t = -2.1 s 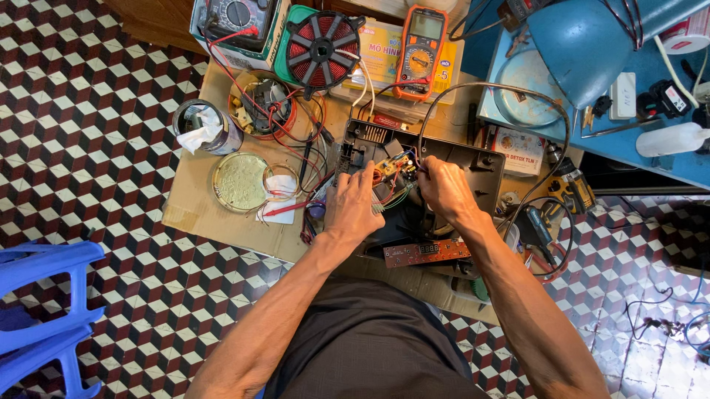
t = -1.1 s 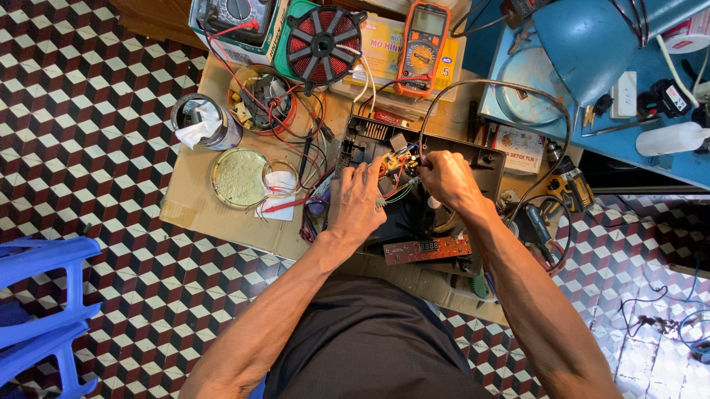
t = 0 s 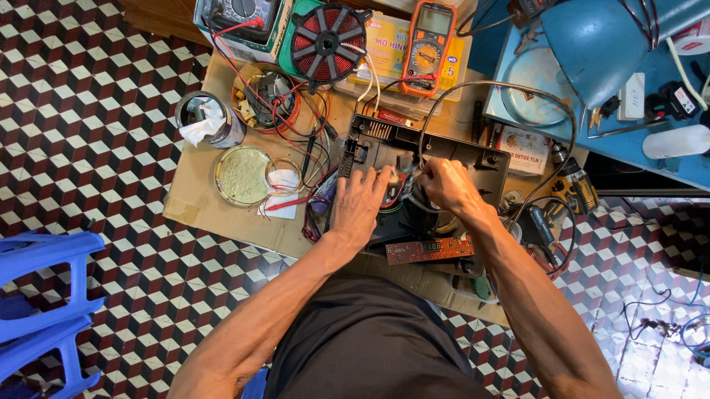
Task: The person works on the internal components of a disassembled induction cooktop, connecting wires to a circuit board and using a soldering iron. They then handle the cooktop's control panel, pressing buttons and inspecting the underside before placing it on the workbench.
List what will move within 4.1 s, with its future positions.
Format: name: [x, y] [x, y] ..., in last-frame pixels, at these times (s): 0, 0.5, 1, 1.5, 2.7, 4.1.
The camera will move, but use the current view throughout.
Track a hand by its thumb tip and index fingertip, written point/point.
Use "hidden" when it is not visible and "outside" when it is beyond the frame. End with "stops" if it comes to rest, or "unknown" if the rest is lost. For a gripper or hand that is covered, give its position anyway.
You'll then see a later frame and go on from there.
yellow circuit board with heatsink: [396, 181] [385, 182] [384, 180] [384, 184] stops
black power cord with plug: [526, 88] [530, 85] [534, 82] [547, 83] [553, 86] [528, 36]
left hand: [369, 220]/[383, 168] [369, 219]/[365, 169] [367, 222]/[364, 169] [367, 225]/[364, 173] [368, 220]/[359, 173] [376, 229]/[357, 179]
right hand: [425, 175]/[428, 177] [422, 170]/[421, 157] [437, 170]/[420, 164] [456, 158]/[452, 143] [425, 199]/[429, 197] [514, 31]/[493, 46]

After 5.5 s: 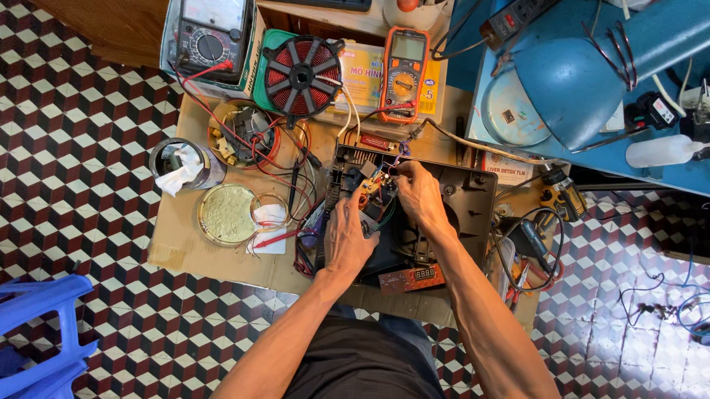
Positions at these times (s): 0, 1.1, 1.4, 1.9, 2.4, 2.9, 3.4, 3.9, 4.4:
yellow circuit board with heatsink: [372, 188] [380, 204] [381, 199] stops
white ribbon cable: [437, 233] [437, 233] [415, 187] [423, 193] [422, 197] [419, 199] [417, 197] [417, 197] [412, 192]
left hand: [378, 235]/[357, 188] [378, 180]/[370, 196] [371, 175]/[363, 184] [373, 170]/[355, 174] [382, 176]/[378, 187] stops
right hand: [404, 174]/[402, 165] [397, 182]/[396, 180] [423, 189]/[420, 188] [431, 188]/[430, 180] [427, 184]/[422, 182] [421, 183]/[417, 182] [418, 187]/[414, 185] [417, 182]/[415, 176] [414, 178]/[417, 177]

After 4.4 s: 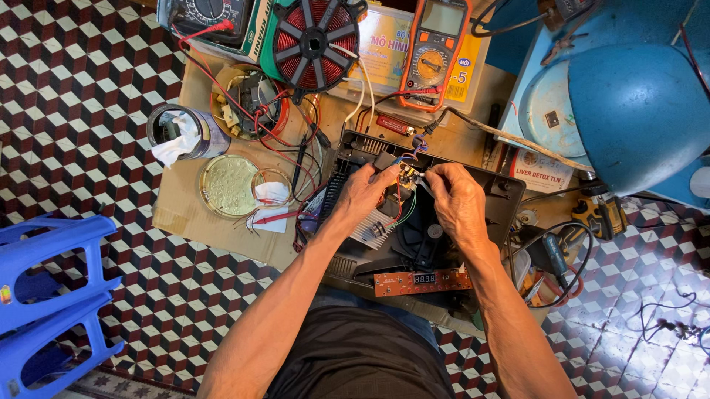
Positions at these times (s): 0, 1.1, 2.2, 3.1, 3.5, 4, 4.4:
yellow circuit board with heatsink: [395, 194] [402, 203] [394, 192] [405, 209] stops
black power cord with plug: [546, 152] [546, 152] [546, 152] [546, 152] [546, 152] [546, 152] [604, 254]
red-brown control panel with digit display: [422, 282] [422, 282] [422, 282] [422, 282] [422, 282] [422, 282] [433, 296]
white ribbon cable: [426, 188] hidden hidden [474, 234] stops
left hand: [396, 167]/[392, 181] [402, 168]/[399, 179] [394, 165]/[401, 173] [383, 206]/[385, 188] [383, 298]/[377, 283] [408, 268]/[402, 269] [457, 342]/[455, 335]
right hand: [430, 175]/[434, 173] [423, 172]/[429, 178] [422, 179]/[427, 171] [518, 343]/[533, 332] [537, 349]/[539, 333] [609, 374]/[628, 348] [626, 291]/[617, 277]

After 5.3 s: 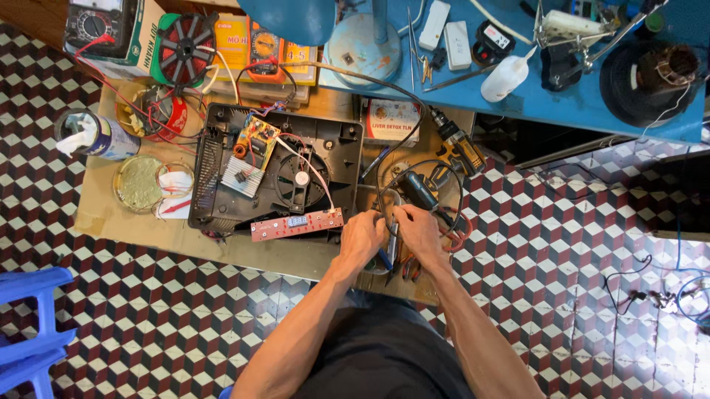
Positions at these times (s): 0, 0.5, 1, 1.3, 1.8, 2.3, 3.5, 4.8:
black power cord with plug: [427, 164] [437, 177] [426, 152] [423, 130] [404, 116] [418, 168] [389, 176] [399, 217]
red-brown control panel with digit display: [296, 224] [296, 224] [296, 224] [296, 224] [296, 224] [290, 221] [289, 223] [280, 220]
left hand: [383, 219]/[380, 217] [394, 216]/[386, 233] [433, 182]/[445, 174] [447, 147]/[445, 139] [335, 250]/[331, 237] [264, 243]/[250, 215] [260, 244]/[251, 217] [240, 242]/[226, 212]
right hand: [398, 213]/[397, 219] [406, 193]/[401, 204] [486, 184]/[465, 185] [472, 183]/[484, 162] [433, 158]/[431, 136] [380, 187]/[380, 165] [359, 191]/[362, 168] [332, 239]/[340, 234]

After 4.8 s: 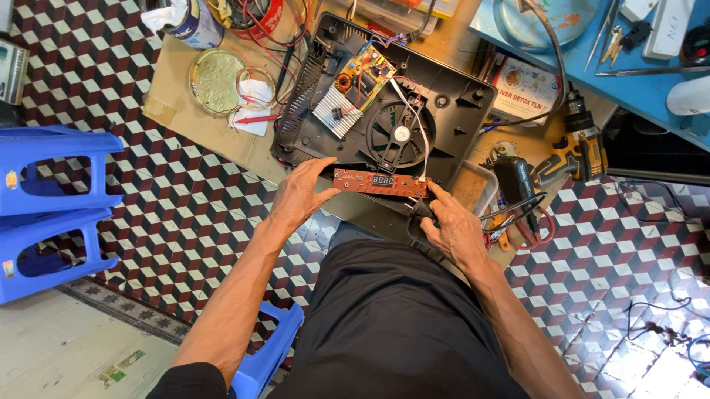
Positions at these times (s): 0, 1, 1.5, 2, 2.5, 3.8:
black power cord with plug: [488, 216] [684, 264] [659, 144] [650, 99] [650, 94] [659, 89]
left hand: [336, 192]/[332, 157] [330, 198]/[320, 147] [366, 93]/[354, 51] outside outside outside
right hand: [427, 220]/[435, 216] [701, 114]/outside outside outside outside outside

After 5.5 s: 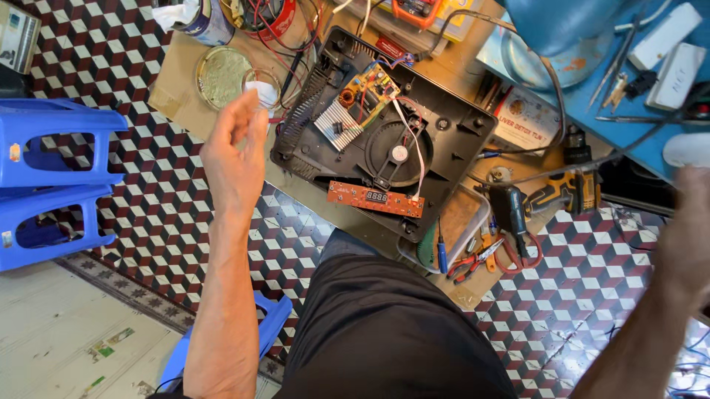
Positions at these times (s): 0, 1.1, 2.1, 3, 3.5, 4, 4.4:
red-brown control panel with digit display: [375, 199] [375, 199] [361, 197] stops
left hand: [263, 115]/[254, 97] [306, 200]/[302, 174] [307, 201]/[310, 172] stops
right hand: [675, 179]/[693, 167] [426, 254]/[447, 239] [406, 228]/[416, 211] [407, 235]/[409, 208] stops

